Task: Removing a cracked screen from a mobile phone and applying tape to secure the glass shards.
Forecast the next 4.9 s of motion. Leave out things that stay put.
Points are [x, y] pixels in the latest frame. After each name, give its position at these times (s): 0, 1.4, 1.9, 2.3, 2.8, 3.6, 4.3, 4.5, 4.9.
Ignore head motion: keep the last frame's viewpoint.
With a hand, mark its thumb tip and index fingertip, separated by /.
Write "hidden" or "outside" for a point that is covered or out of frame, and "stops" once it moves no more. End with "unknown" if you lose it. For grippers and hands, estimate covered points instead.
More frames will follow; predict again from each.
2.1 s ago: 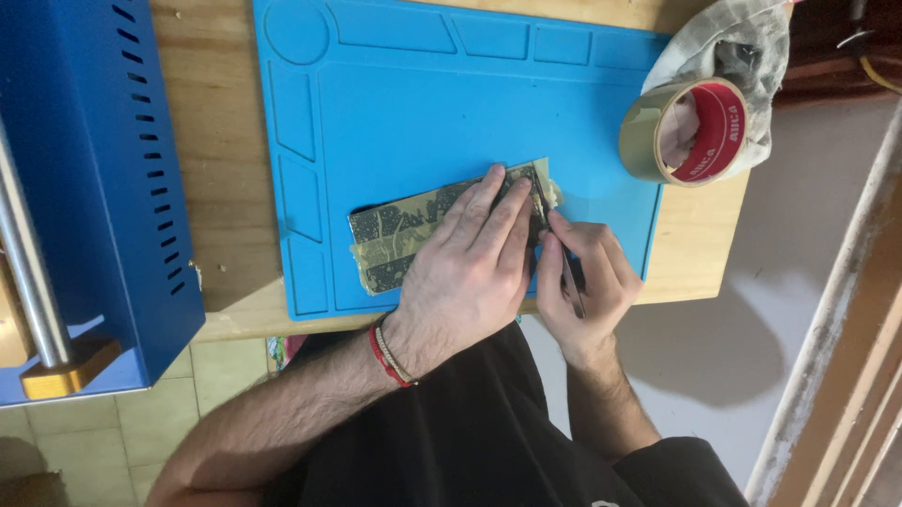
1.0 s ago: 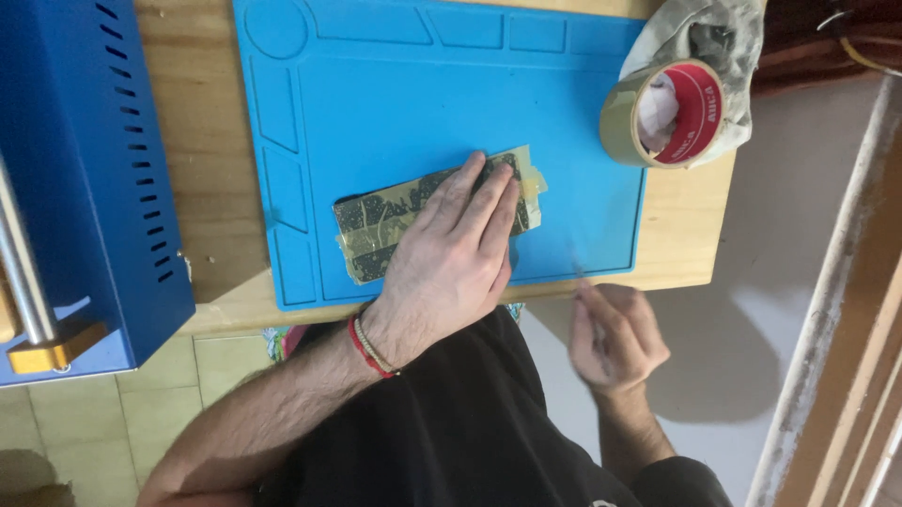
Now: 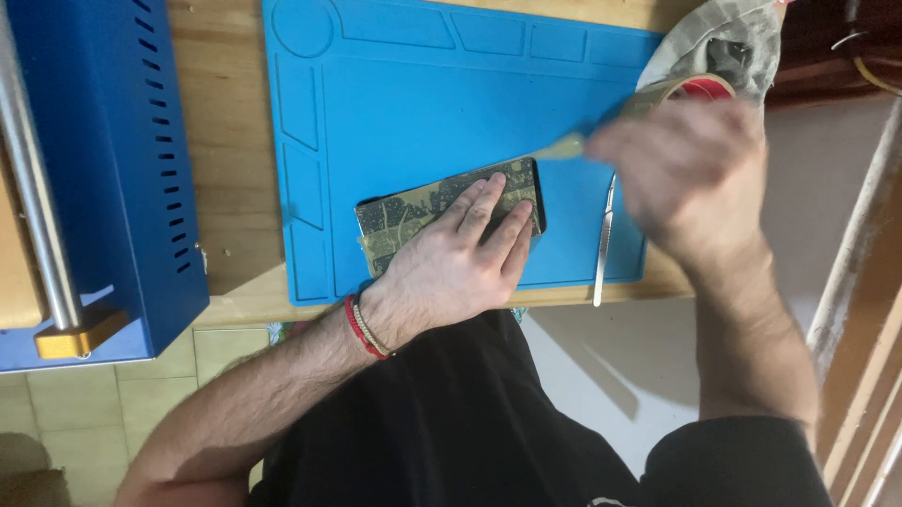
cracked phone screen covered in tape: [451, 218] [451, 218] [452, 221] [466, 249] [492, 229] [481, 228] [479, 240] [499, 255] [490, 215]
ragged strip of tan tape: [562, 148] [554, 331] hidden hidden hidden hidden hidden hidden hidden
rectangular piece of tan tape: hidden hidden hidden hidden [423, 208] [411, 194] [402, 217] [429, 255] [393, 244]
left hand: [509, 234]/[523, 224] [548, 399]/[565, 313] [459, 263]/[394, 182] [445, 282]/[459, 289] [442, 268]/[383, 241] [394, 221]/[405, 242] [393, 239]/[399, 250] [398, 260]/[406, 263] [374, 205]/[382, 236]
right hand: [646, 127]/[591, 151] [555, 302]/[545, 294] [586, 170]/[561, 160] [536, 242]/[536, 253] [523, 276]/[524, 251] [419, 318]/[432, 231] [478, 256]/[497, 234] [529, 260]/[533, 217] [515, 220]/[505, 225]

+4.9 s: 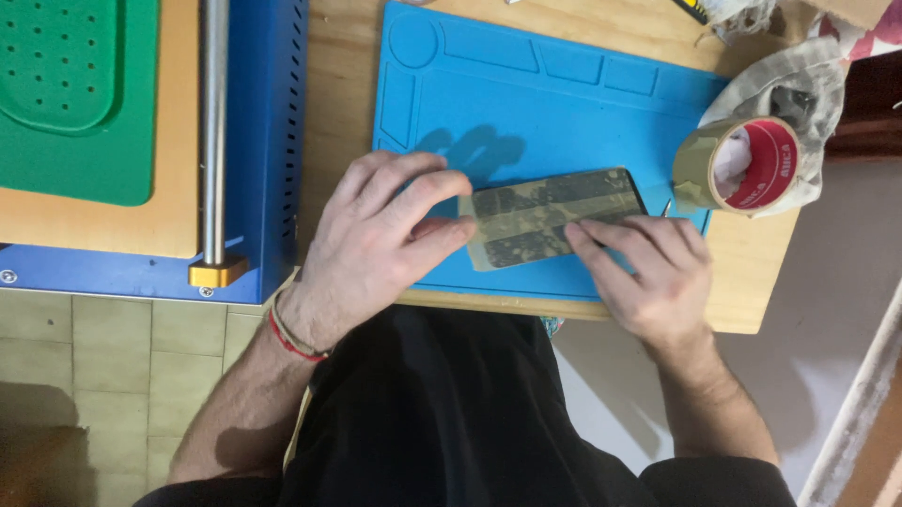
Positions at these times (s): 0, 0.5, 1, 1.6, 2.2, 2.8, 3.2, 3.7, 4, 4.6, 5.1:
cracked phone screen covered in tape: [558, 218] [538, 218] [544, 224] [459, 214] [497, 216] [500, 206] stops
metal scalpel: [658, 253] [650, 259] [655, 269] [751, 310] [655, 301] [619, 232] [616, 230] [608, 236] [605, 241] [605, 261] [609, 292]
rectangular piece of tan tape: [471, 232] hidden hidden [565, 224] [590, 220] [594, 184] stops
left hand: [458, 196]/[463, 224] [494, 273]/[473, 232] [529, 259]/[532, 196] [500, 257]/[504, 274] [548, 276]/[555, 195] [546, 243]/[571, 168] stops
right hand: [577, 227]/[567, 230] [640, 267]/[660, 277] [663, 276]/[662, 272] [734, 322]/[751, 290] [649, 291]/[640, 266] [607, 218]/[609, 195] [617, 211]/[610, 185] [600, 219]/[595, 202] [598, 221]/[595, 202] [596, 245]/[592, 227] [604, 291]/[603, 278]

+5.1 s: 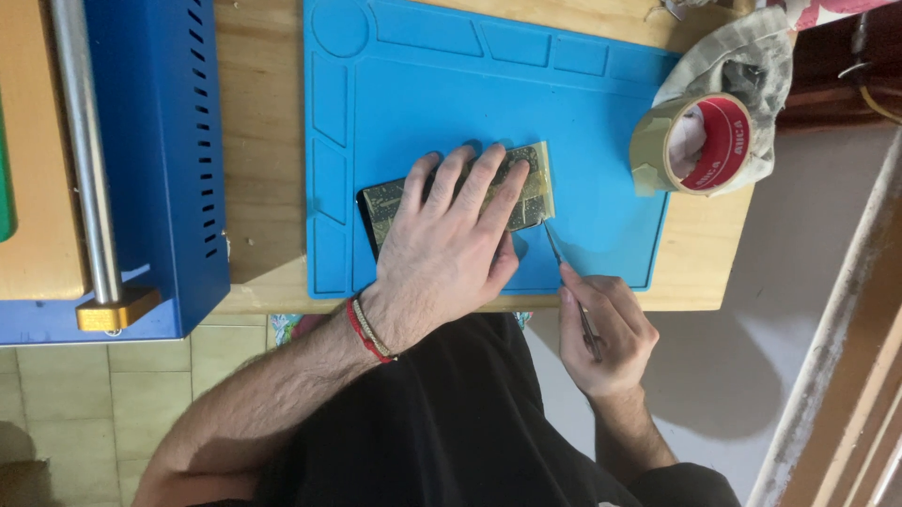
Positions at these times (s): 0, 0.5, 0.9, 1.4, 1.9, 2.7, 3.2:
metal scalpel: [572, 289] [614, 230] [612, 218] stops
rectangular piece of tan tape: [547, 180] [547, 180] [553, 180] [576, 105] [534, 253] [539, 253] [548, 254]
left hand: [505, 237]/[519, 164] [519, 231]/[521, 158] [510, 235]/[523, 184] [523, 234]/[504, 186] [521, 255]/[491, 216] [532, 278]/[510, 223] [542, 264]/[520, 257]
right hand: [568, 287]/[565, 274] [652, 268]/[603, 225] [556, 202]/[565, 219] [590, 141]/[588, 160] [547, 264]/[583, 251] [540, 275]/[552, 254] [558, 265]/[565, 265]

